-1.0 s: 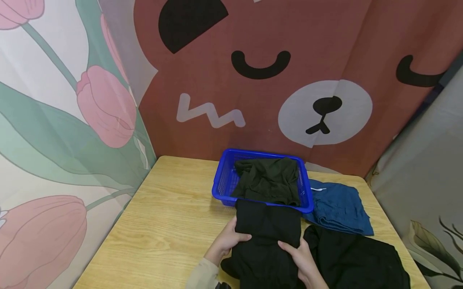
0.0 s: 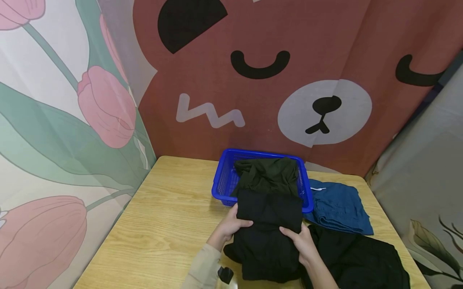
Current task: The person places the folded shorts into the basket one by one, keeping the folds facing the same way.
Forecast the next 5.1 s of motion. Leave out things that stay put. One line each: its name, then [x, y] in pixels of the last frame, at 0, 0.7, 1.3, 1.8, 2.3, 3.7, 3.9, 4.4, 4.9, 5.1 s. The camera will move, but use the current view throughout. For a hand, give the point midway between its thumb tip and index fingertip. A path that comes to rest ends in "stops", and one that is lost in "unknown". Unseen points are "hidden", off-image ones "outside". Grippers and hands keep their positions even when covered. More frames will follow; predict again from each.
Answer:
folded black shorts: [269, 233] [270, 225] [271, 218] [274, 209] [274, 199] [270, 178] [269, 175] [268, 170] [268, 175] [267, 178]
left hand: [252, 211] [253, 203] [255, 199] [255, 192] [254, 182] [252, 161] [252, 159] [252, 156] [249, 161] [248, 165]
right hand: [285, 222] [287, 214] [289, 206] [292, 196] [291, 186] [286, 167] [286, 163] [285, 159] [285, 163] [287, 166]

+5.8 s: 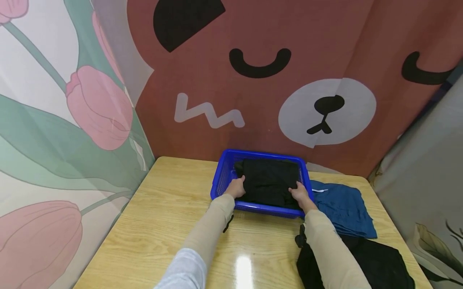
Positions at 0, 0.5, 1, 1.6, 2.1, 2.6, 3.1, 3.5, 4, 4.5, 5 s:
left hand: [247, 183] [244, 188] [244, 189] [247, 184] [248, 185] [248, 188] [247, 192] [249, 199] [255, 210] [267, 220] [277, 229]
right hand: [295, 183] [296, 183] [296, 185] [296, 188] [298, 191] [301, 196] [301, 202] [302, 209] [307, 219] [312, 224] [327, 231]

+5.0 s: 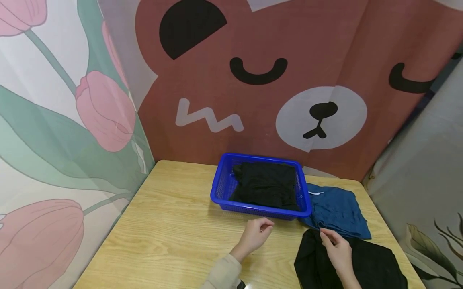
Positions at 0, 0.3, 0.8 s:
left hand: [275, 228] [284, 233] [291, 241]
right hand: [323, 230] [334, 235] [351, 243]

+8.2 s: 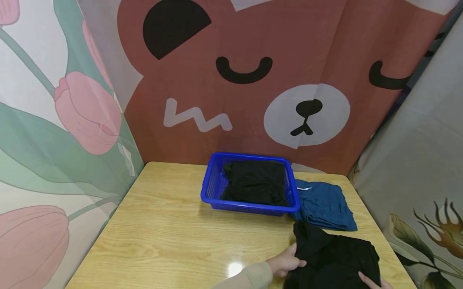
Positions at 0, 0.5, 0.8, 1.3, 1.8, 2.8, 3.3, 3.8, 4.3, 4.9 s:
folded black shorts: [333, 262] [335, 259] [329, 255] [319, 249] [305, 246] [275, 241] [267, 237] [263, 234] [264, 227] [264, 218]
left hand: [310, 255] [308, 252] [302, 248] [291, 239] [278, 232] [252, 227] [243, 223] [240, 218] [240, 212] [241, 202]

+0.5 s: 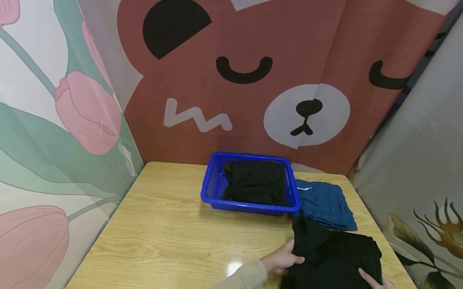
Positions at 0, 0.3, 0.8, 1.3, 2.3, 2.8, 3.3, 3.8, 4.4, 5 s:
folded black shorts: [335, 258] [329, 255] [319, 249] [305, 246] [275, 241] [267, 237] [263, 234] [264, 227] [264, 218] [264, 206]
left hand: [308, 252] [302, 248] [292, 239] [279, 232] [252, 227] [243, 223] [240, 218] [241, 212] [241, 202] [240, 192]

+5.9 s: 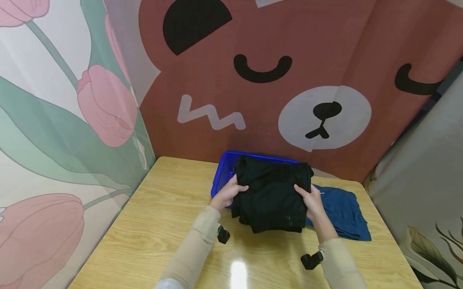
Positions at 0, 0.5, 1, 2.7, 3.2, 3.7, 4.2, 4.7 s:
folded black shorts: [272, 194] [272, 186] [269, 179] [268, 183] stops
left hand: [250, 178] [249, 169] [247, 161] [242, 170] [242, 176] [241, 183] stops
right hand: [297, 183] [297, 175] [294, 167] [293, 176] [295, 182] [292, 186] stops

